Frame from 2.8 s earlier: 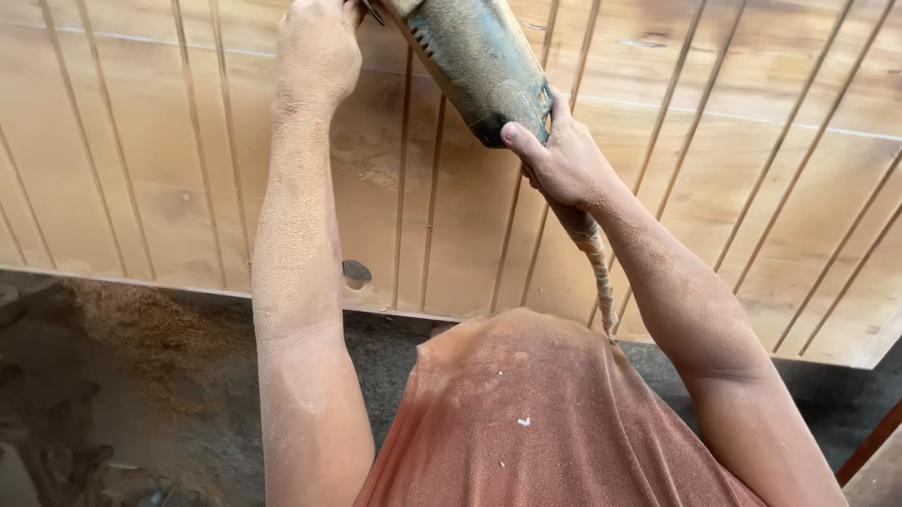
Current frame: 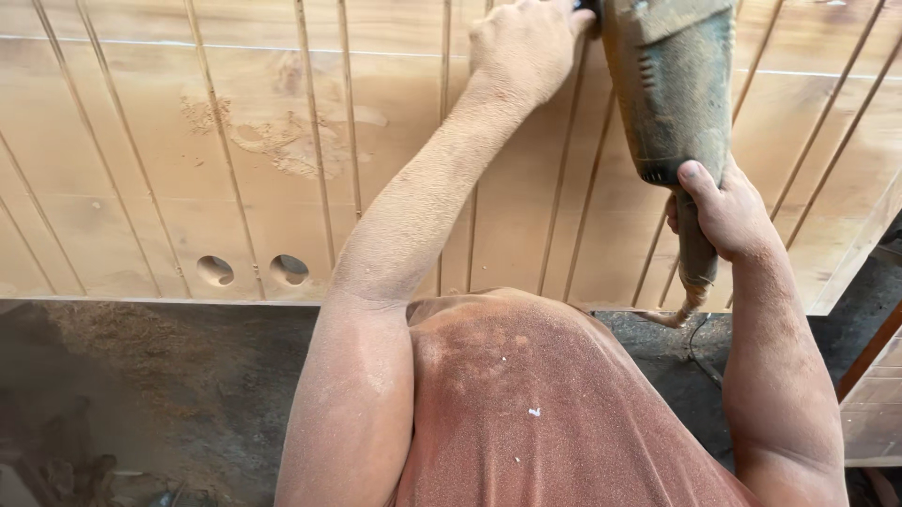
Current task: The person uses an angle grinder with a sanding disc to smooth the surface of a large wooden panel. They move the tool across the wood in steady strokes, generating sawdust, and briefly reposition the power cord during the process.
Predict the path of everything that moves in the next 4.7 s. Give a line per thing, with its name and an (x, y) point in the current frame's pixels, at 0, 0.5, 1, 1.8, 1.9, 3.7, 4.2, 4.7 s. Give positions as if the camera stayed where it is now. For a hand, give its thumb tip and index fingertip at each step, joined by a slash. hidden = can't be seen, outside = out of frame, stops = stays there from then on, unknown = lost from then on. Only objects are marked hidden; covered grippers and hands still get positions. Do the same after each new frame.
dusty blue angle grinder: (676, 82) (693, 107) (475, 80) (677, 145) (681, 146) (697, 99) (649, 94) (350, 89)
left hand: (584, 17)/(550, 17) (614, 42)/outside (353, 17)/(346, 21) (565, 73)/(565, 60) (572, 72)/(572, 60) unknown
right hand: (687, 164)/(685, 160) (684, 197)/(673, 192) (505, 161)/(546, 97) (678, 231)/(697, 200) (682, 231)/(699, 200) (701, 180)/(708, 157) (624, 204)/(653, 180) (381, 156)/(434, 79)

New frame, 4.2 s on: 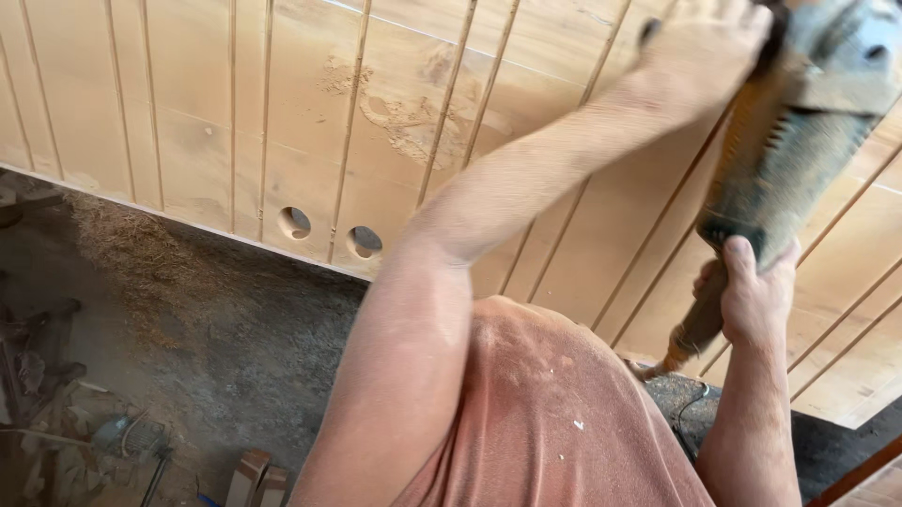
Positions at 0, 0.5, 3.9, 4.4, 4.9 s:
dusty blue angle grinder: (796, 141) (515, 52) (838, 189) (875, 225) (779, 169)
left hand: (748, 38)/(755, 14) outside unknown
right hand: (734, 239)/(765, 227) (524, 121)/(597, 66) (823, 230)/(855, 228) (850, 265)/(855, 261) (748, 222)/(803, 207)

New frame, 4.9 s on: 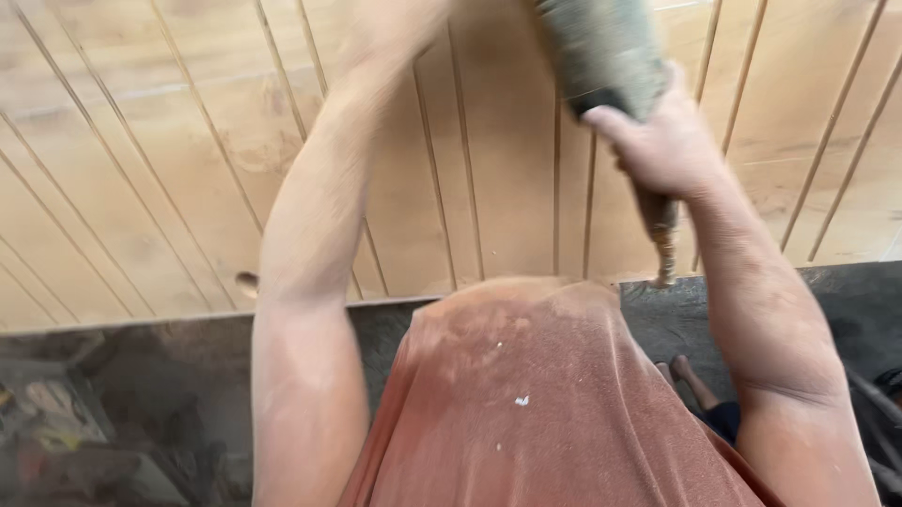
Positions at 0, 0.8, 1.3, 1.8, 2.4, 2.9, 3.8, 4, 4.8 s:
dusty blue angle grinder: (603, 54) (581, 69) (703, 104) (650, 135) (572, 171) (570, 210) (630, 225) (615, 218) (549, 206)
left hand: (403, 1)/outside outside unknown
right hand: (599, 125)/(662, 70) (608, 170)/(667, 103) (707, 172)/(771, 115) (680, 238)/(741, 159) (692, 255)/(687, 169) (678, 250)/(676, 175) (757, 305)/(773, 206) (756, 301)/(749, 199) (702, 273)/(652, 180)

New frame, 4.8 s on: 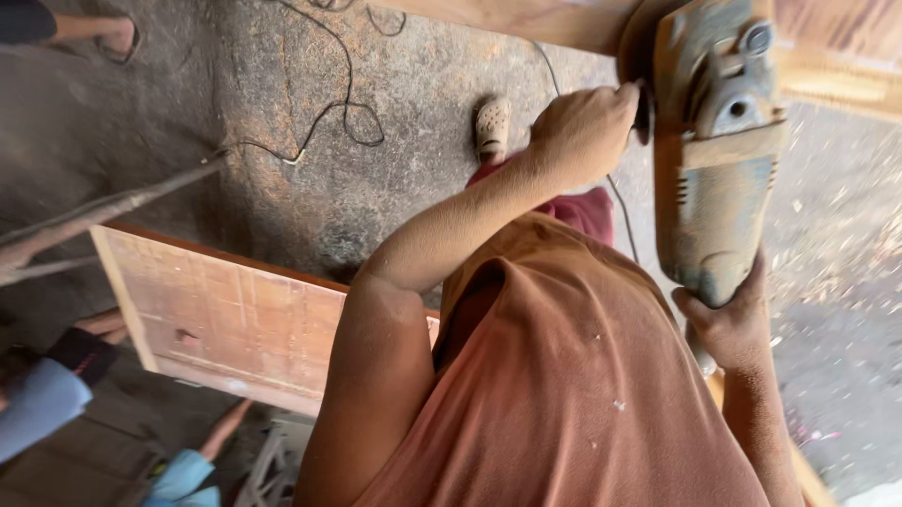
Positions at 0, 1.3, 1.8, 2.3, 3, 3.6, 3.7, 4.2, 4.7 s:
dusty blue angle grinder: (716, 158) (810, 171) (816, 130) outside (640, 119) (799, 147) (830, 144) (777, 160) (781, 161)
left hand: (616, 122)/(614, 108) (698, 103)/(688, 102) (497, 84)/(510, 104) outside (546, 116)/(521, 67) (725, 114)/(711, 79) (752, 105)/(741, 66) (726, 120)/(719, 92) (725, 120)/(719, 89)
right hand: (681, 292)/(752, 232) (768, 287)/(833, 248) (776, 261)/(819, 224) (816, 238)/(840, 213) (650, 245)/(715, 190) (746, 266)/(812, 238) (761, 261)/(817, 240) (750, 273)/(801, 242) (743, 271)/(797, 241)

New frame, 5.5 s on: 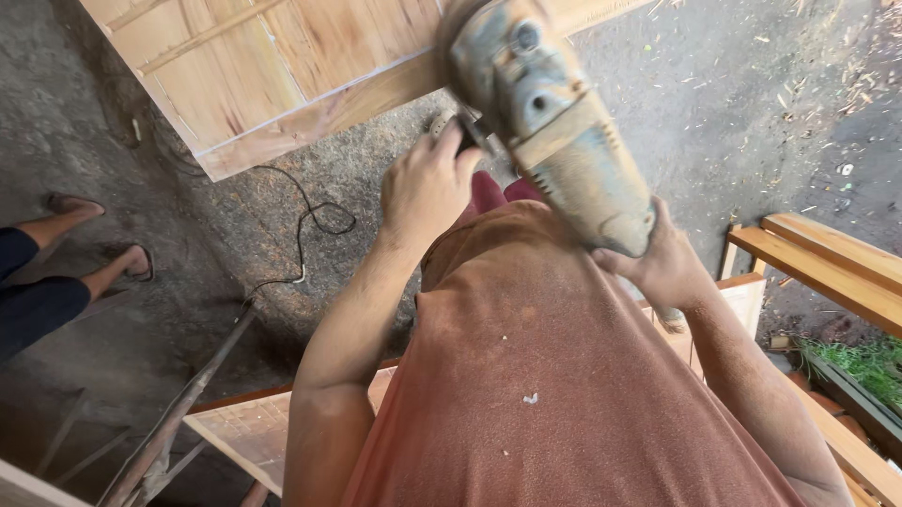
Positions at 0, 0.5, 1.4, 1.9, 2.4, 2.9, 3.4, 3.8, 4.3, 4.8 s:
dusty blue angle grinder: (557, 138) (546, 111) (789, 30) (813, 39) (592, 77) (432, 80) (562, 47) (724, 20) (815, 54) (630, 107)
left hand: (480, 149)/(460, 121) (471, 131)/(447, 110) (694, 24)/outside (711, 6)/outside (488, 79)/(479, 73) (358, 104)/(344, 102) (465, 73)/(452, 61) (599, 12)/(589, 9) (708, 6)/outside (544, 93)/(530, 76)
right hand: (596, 258)/(655, 194) (602, 227)/(650, 152) (781, 157)/(831, 114) (769, 170)/(805, 151) (620, 195)/(666, 141) (503, 173)/(541, 93) (613, 161)/(666, 89) (734, 142)/(796, 88) (785, 178)/(818, 159) (647, 211)/(700, 164)

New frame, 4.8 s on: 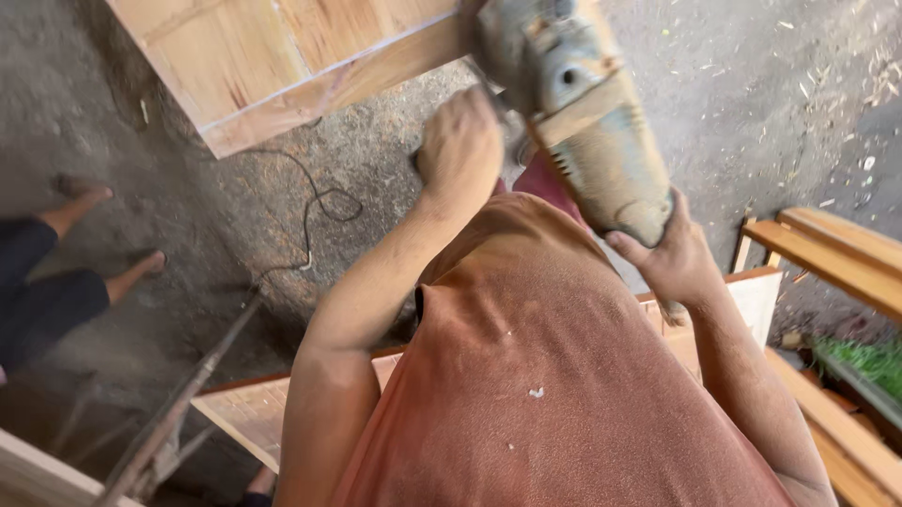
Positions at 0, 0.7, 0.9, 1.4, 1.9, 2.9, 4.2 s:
dusty blue angle grinder: (585, 124) (716, 74) (754, 73) (696, 86) (645, 77) (636, 45) (763, 94)
left hand: (490, 112)/(473, 95) (607, 44)/(597, 39) (650, 42)/(641, 34) (609, 38)/(599, 19) (555, 22)/outside (560, 2)/outside (714, 47)/(703, 7)
right hand: (607, 237)/(668, 181) (711, 193)/(770, 146) (738, 194)/(788, 155) (689, 202)/(737, 168) (644, 200)/(697, 158) (645, 173)/(694, 136) (712, 204)/(744, 190)

